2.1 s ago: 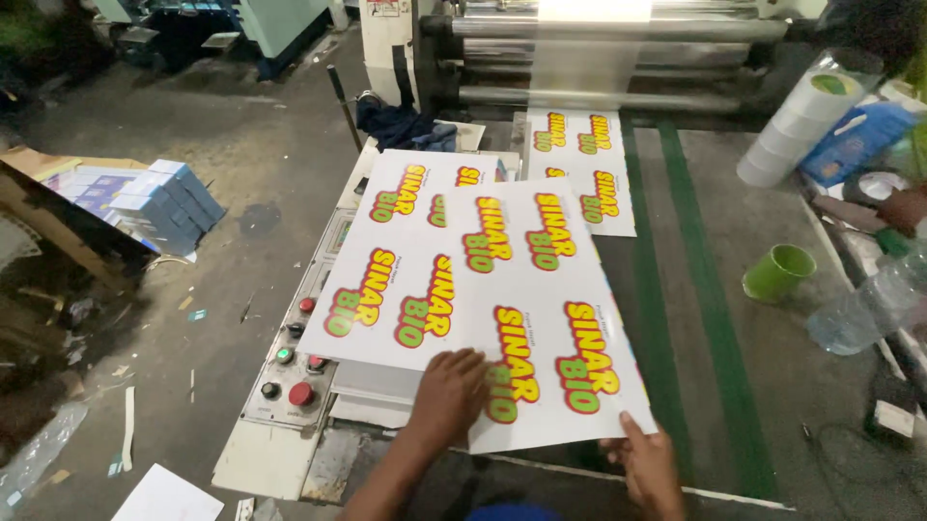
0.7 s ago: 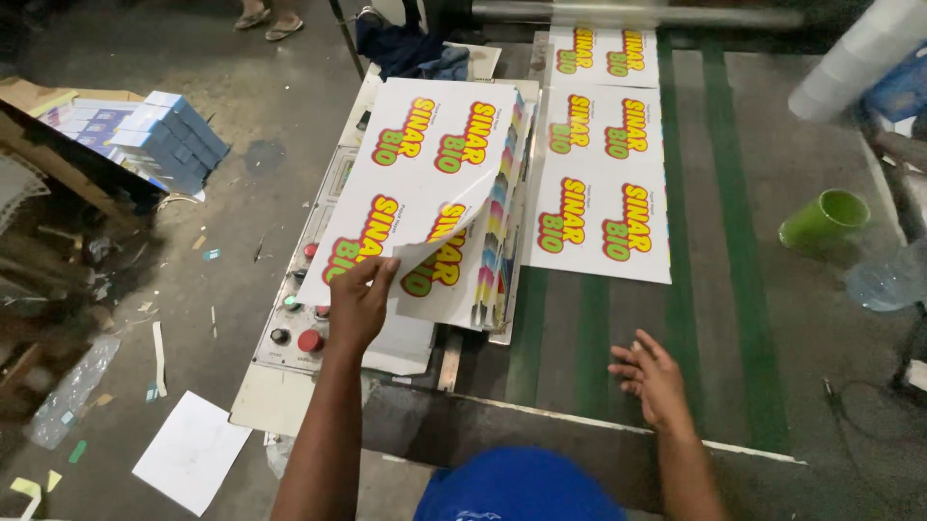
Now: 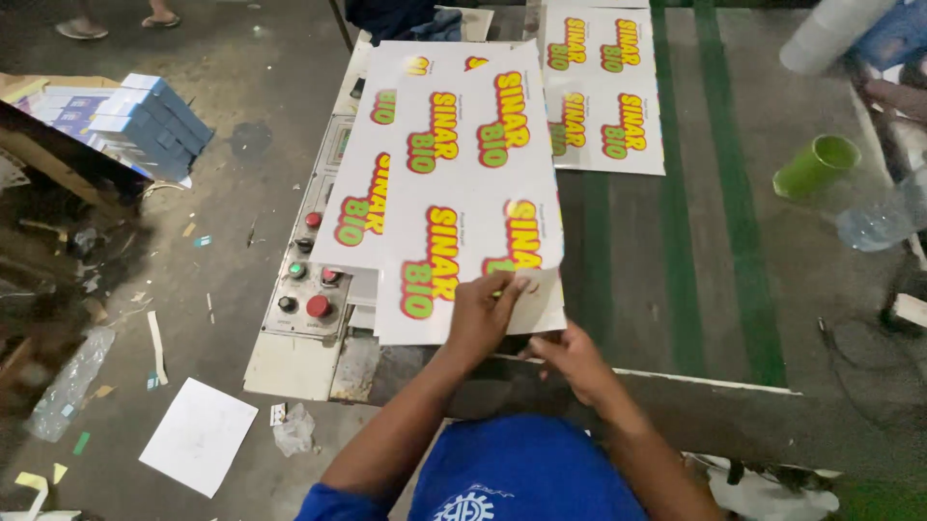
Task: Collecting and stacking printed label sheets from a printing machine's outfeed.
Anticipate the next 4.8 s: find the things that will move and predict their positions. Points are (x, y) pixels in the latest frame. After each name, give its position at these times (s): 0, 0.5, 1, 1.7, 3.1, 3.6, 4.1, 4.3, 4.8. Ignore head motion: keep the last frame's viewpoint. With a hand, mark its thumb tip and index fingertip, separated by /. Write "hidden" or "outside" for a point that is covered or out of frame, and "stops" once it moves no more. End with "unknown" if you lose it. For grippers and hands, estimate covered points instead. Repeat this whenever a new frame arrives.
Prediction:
SINAR BIO printed label sheet: (471, 191) (455, 186) (306, 121) (317, 215) (471, 132) (478, 132) (482, 100) (472, 91) (475, 77)
SINAR BIO printed label sheet: (510, 231) (551, 236) (630, 213) (608, 144) outside stops
SINAR BIO printed label sheet: hidden hidden hidden hidden (758, 233) (791, 178) (682, 124) (658, 94) outside
left hand: (521, 279)/(517, 279) (354, 224)/(355, 237) (155, 237)/(159, 241) (201, 246)/(206, 257) (480, 261)/(461, 235) (453, 268)/(453, 256) (457, 255)/(453, 255) (454, 235)/(445, 235) (456, 225)/(453, 215)
right hand: (540, 339)/(534, 316) (615, 313)/(608, 304) (684, 324)/(676, 316) (659, 228)/(654, 226) (656, 375)/(648, 371) (652, 325)/(650, 315) (618, 271)/(616, 261) (612, 233)/(613, 227) (599, 255)/(591, 248)

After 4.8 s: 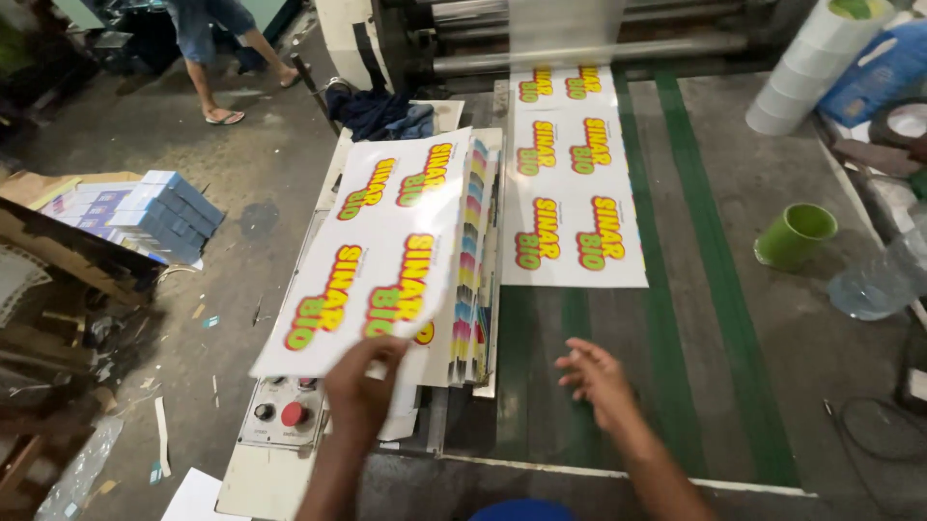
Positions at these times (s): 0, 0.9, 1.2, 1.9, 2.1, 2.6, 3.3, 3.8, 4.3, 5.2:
SINAR BIO printed label sheet: (374, 253) (575, 359) (561, 362) (499, 356) (499, 356) (499, 356) (499, 356) (499, 356) (499, 356) hidden
SINAR BIO printed label sheet: hidden (390, 262) (383, 262) (393, 316) (443, 330) (558, 358) (589, 400) (561, 351) (550, 239) (550, 239)
SINAR BIO printed label sheet: hidden hidden hidden (243, 386) (243, 386) (243, 386) (335, 388) (319, 377) (310, 387) (408, 345)
left hand: (406, 353)/(401, 344) (432, 394)/(424, 365) (419, 389)/(419, 379) (463, 426)/(459, 417) (533, 466)/(530, 454) (439, 401)/(424, 369) (377, 373)/(364, 380) (381, 390)/(373, 391) (408, 414)/(403, 412) (475, 473)/(463, 432)
right hand: (577, 355)/(571, 344) (677, 446)/(671, 430) (670, 443)/(665, 429) (611, 429)/(610, 408) (562, 447)/(546, 442) (664, 487)/(654, 474) outside (640, 452)/(633, 444) (617, 439)/(627, 414) (560, 418)/(553, 417)

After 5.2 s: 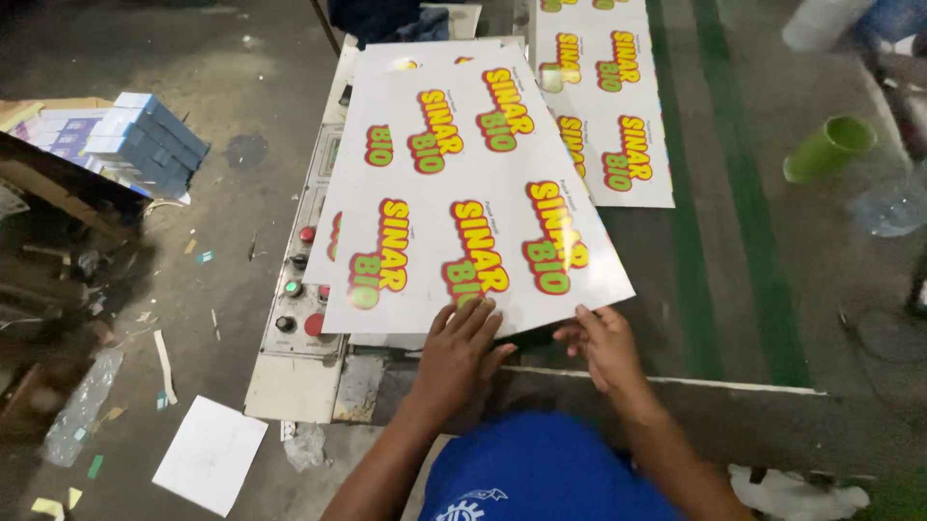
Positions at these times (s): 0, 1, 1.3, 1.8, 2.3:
SINAR BIO printed label sheet: (463, 203) (640, 240) (623, 223) (600, 174) (588, 121)
SINAR BIO printed label sheet: hidden (399, 176) (407, 171) (406, 165) (464, 206)
left hand: (509, 349)/(497, 313) (394, 260)/(389, 253) (393, 270)/(388, 264) (405, 278)/(399, 269) (532, 322)/(534, 299)
right hand: (579, 310)/(571, 311) (702, 377)/(697, 368) (672, 354)/(665, 352) (644, 281)/(638, 278) (571, 324)/(555, 315)

